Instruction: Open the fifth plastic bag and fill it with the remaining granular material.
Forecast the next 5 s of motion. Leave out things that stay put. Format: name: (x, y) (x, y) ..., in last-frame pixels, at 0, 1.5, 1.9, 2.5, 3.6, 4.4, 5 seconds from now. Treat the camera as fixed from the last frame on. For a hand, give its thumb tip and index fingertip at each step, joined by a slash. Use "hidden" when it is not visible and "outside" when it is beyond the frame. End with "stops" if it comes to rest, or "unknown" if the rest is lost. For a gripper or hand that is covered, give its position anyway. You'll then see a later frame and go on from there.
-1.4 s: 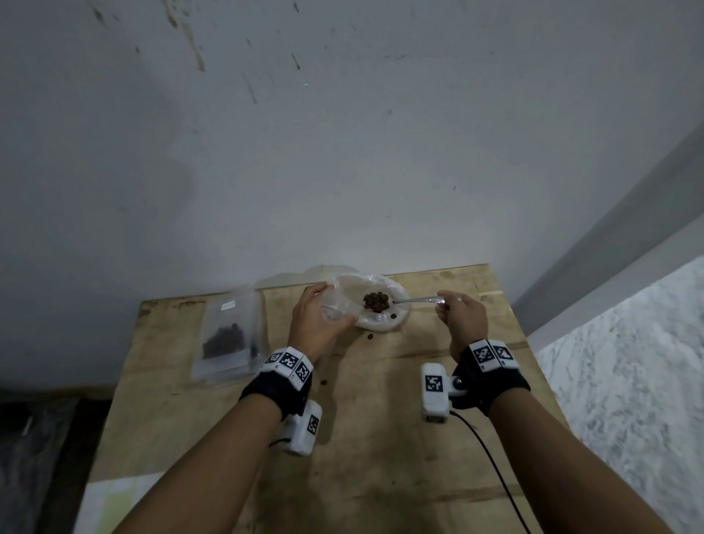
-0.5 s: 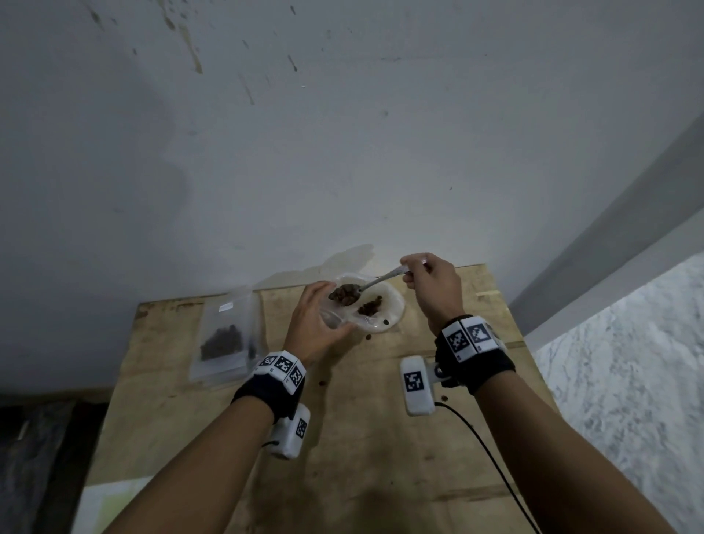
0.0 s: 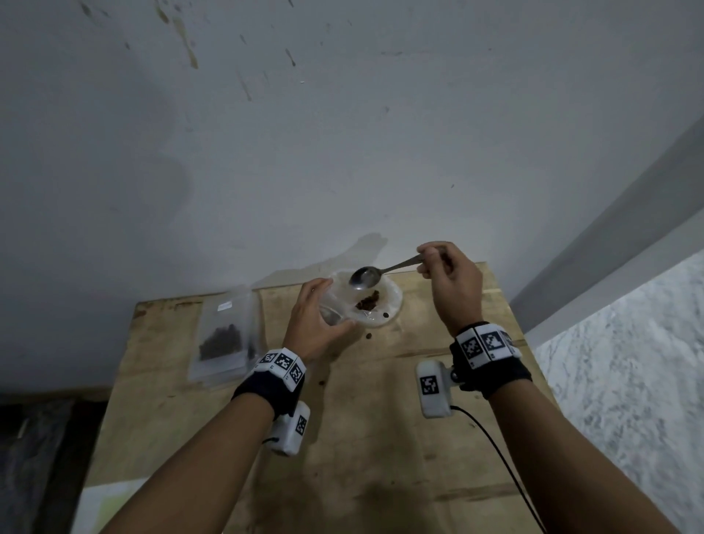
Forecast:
metal spoon: (395, 268) (398, 308) (404, 297) (380, 271) (380, 290) (395, 301) (378, 277)
small clear zip bag: (332, 312) (331, 313) (330, 311) (329, 310) (329, 308) (318, 307) (332, 306)
left hand: (353, 320)/(333, 281) (346, 320)/(333, 282) (347, 317)/(329, 281) (345, 315)/(326, 280) (345, 314)/(336, 279) (337, 314)/(322, 284) (349, 314)/(335, 278)
right hand: (431, 249)/(421, 252) (433, 307)/(422, 304) (445, 291)/(436, 290) (416, 250)/(403, 255) (395, 297)/(391, 289) (429, 300)/(422, 301) (412, 256)/(401, 261)

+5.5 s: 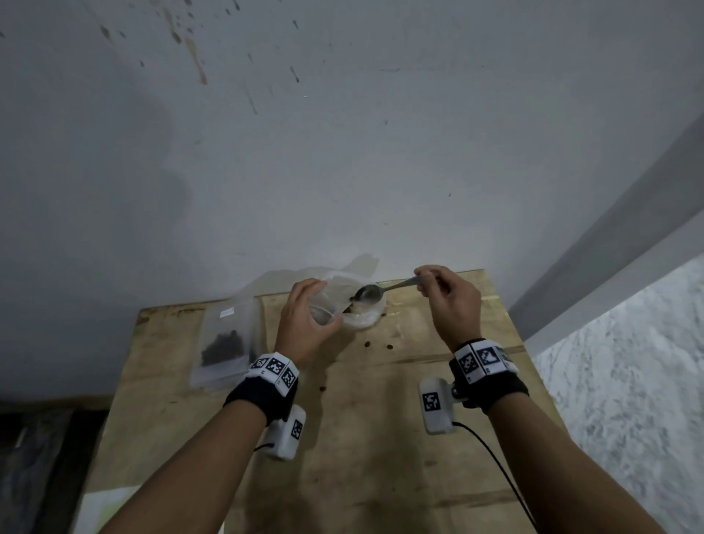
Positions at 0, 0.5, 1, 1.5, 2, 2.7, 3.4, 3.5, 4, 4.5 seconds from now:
metal spoon: (396, 286) (382, 301) (391, 312) (394, 286) (381, 276) (379, 294) (381, 320) (387, 311) (404, 296) (400, 297)
left hand: (340, 316)/(327, 285) (351, 319)/(343, 284) (339, 318)/(326, 287) (340, 320)/(323, 290) (343, 314)/(328, 281) (344, 313)/(334, 280) (339, 315)/(329, 283) (334, 315)/(323, 284) (341, 312)/(327, 283) (331, 312)/(316, 284)
right hand: (425, 273)/(417, 272) (399, 300)/(394, 297) (423, 311)/(415, 309) (433, 277)/(424, 276) (423, 261)/(412, 262) (387, 302)/(381, 294) (405, 320)/(397, 317) (414, 313)/(407, 310) (442, 296)/(432, 292) (438, 292)/(429, 289)

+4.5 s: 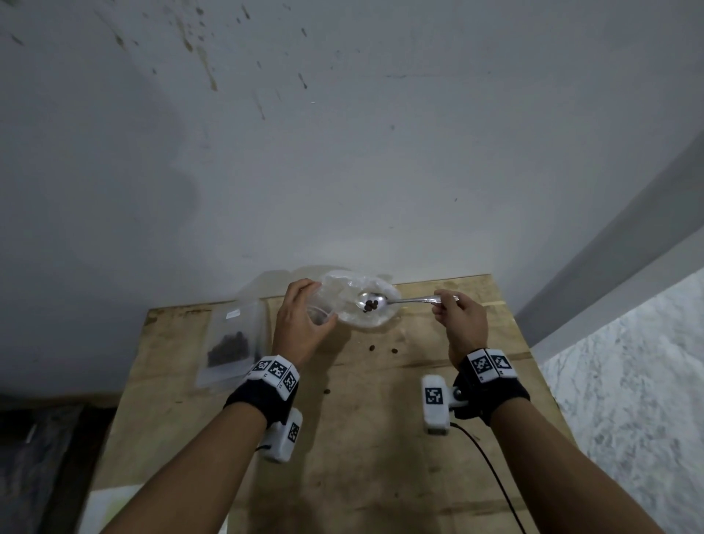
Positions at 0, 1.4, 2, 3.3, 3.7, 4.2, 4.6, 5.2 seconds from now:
metal spoon: (405, 301) (396, 280) (381, 301) (378, 301) (384, 297) stops
right hand: (443, 296)/(434, 294) (441, 264)/(428, 266) (398, 304)/(393, 299) (392, 311)/(386, 302) (399, 304)/(396, 297) (406, 294)/(401, 290) (417, 290)/(409, 290) (405, 293)/(399, 292)

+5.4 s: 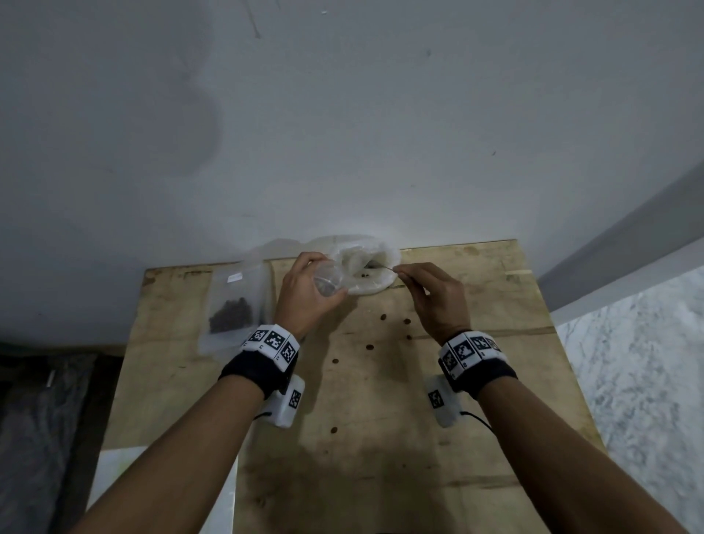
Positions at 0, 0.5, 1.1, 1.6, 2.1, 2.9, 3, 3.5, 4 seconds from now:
metal spoon: (388, 269) (398, 278) (382, 300) (402, 294) (402, 284) (414, 285) (417, 286) (423, 286) (420, 299)
small clear zip bag: (328, 280) (334, 285) (347, 280) (317, 283) (323, 282) (321, 281) (323, 281) (345, 296) (347, 298)
left hand: (345, 291)/(333, 264) (350, 297)/(338, 269) (363, 292)/(359, 261) (338, 293)/(325, 265) (344, 294)/(332, 266) (337, 290)/(323, 266) (341, 291)/(328, 267) (362, 311)/(362, 282) (366, 310)/(356, 278)
right hand: (404, 273)/(398, 268) (434, 277)/(426, 278) (405, 296)/(398, 298) (436, 293)/(425, 295) (430, 281)/(420, 282) (455, 281)/(441, 284) (461, 276)/(447, 280) (452, 280)/(442, 283) (452, 299)/(443, 304)

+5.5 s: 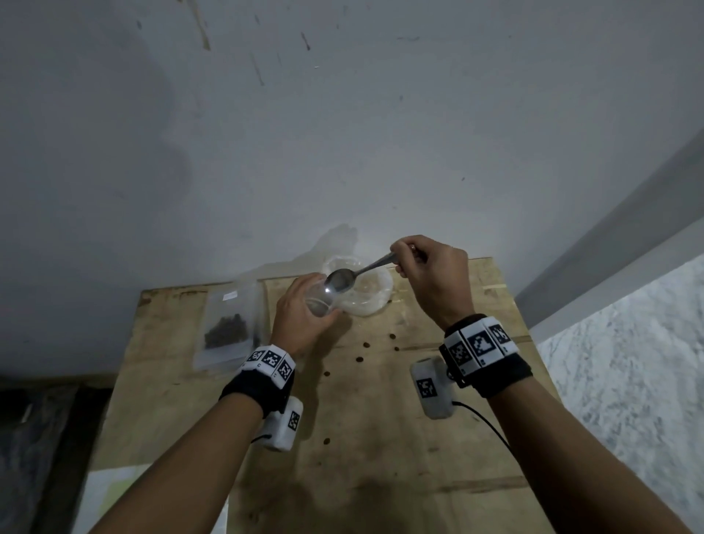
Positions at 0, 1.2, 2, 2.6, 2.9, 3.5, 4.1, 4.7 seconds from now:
metal spoon: (368, 268) (390, 288) (386, 291) (386, 296) (384, 306) (404, 306) (397, 278) (396, 265)
left hand: (342, 308)/(325, 278) (330, 311)/(320, 286) (333, 310)/(320, 285) (334, 310)/(324, 285) (342, 308)/(335, 283) (335, 315)/(327, 292) (344, 314)/(328, 283) (334, 310)/(314, 276)
right hand: (401, 243)/(393, 251) (414, 285)/(408, 284) (400, 291)/(398, 288) (415, 291)/(409, 288) (408, 299)/(400, 303) (445, 299)/(431, 303) (445, 268)/(431, 272) (445, 246)/(432, 250)

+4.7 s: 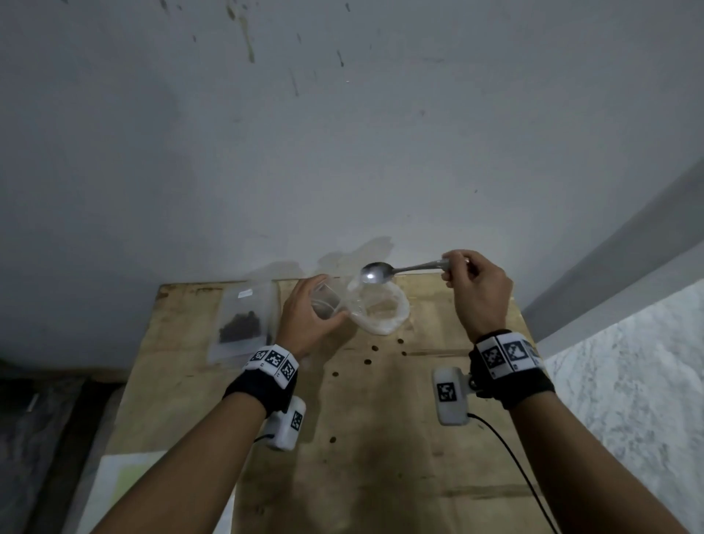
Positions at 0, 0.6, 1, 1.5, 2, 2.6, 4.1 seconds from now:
metal spoon: (409, 269) (390, 314) (437, 336) (425, 324) (413, 308) (425, 307) (386, 317)
small clear zip bag: (327, 301) (310, 311) (324, 322) (337, 335) (355, 323) (357, 313) (336, 314)
left hand: (347, 310)/(329, 277) (330, 323)/(311, 285) (342, 333)/(323, 296) (357, 350)/(340, 312) (368, 341)/(368, 306) (374, 326)/(363, 294) (352, 329)/(343, 289)
right hand: (457, 253)/(444, 256) (423, 309)/(415, 312) (486, 334)/(470, 342) (463, 312)/(451, 316) (441, 296)/(431, 300) (460, 294)/(450, 296) (414, 320)/(406, 331)

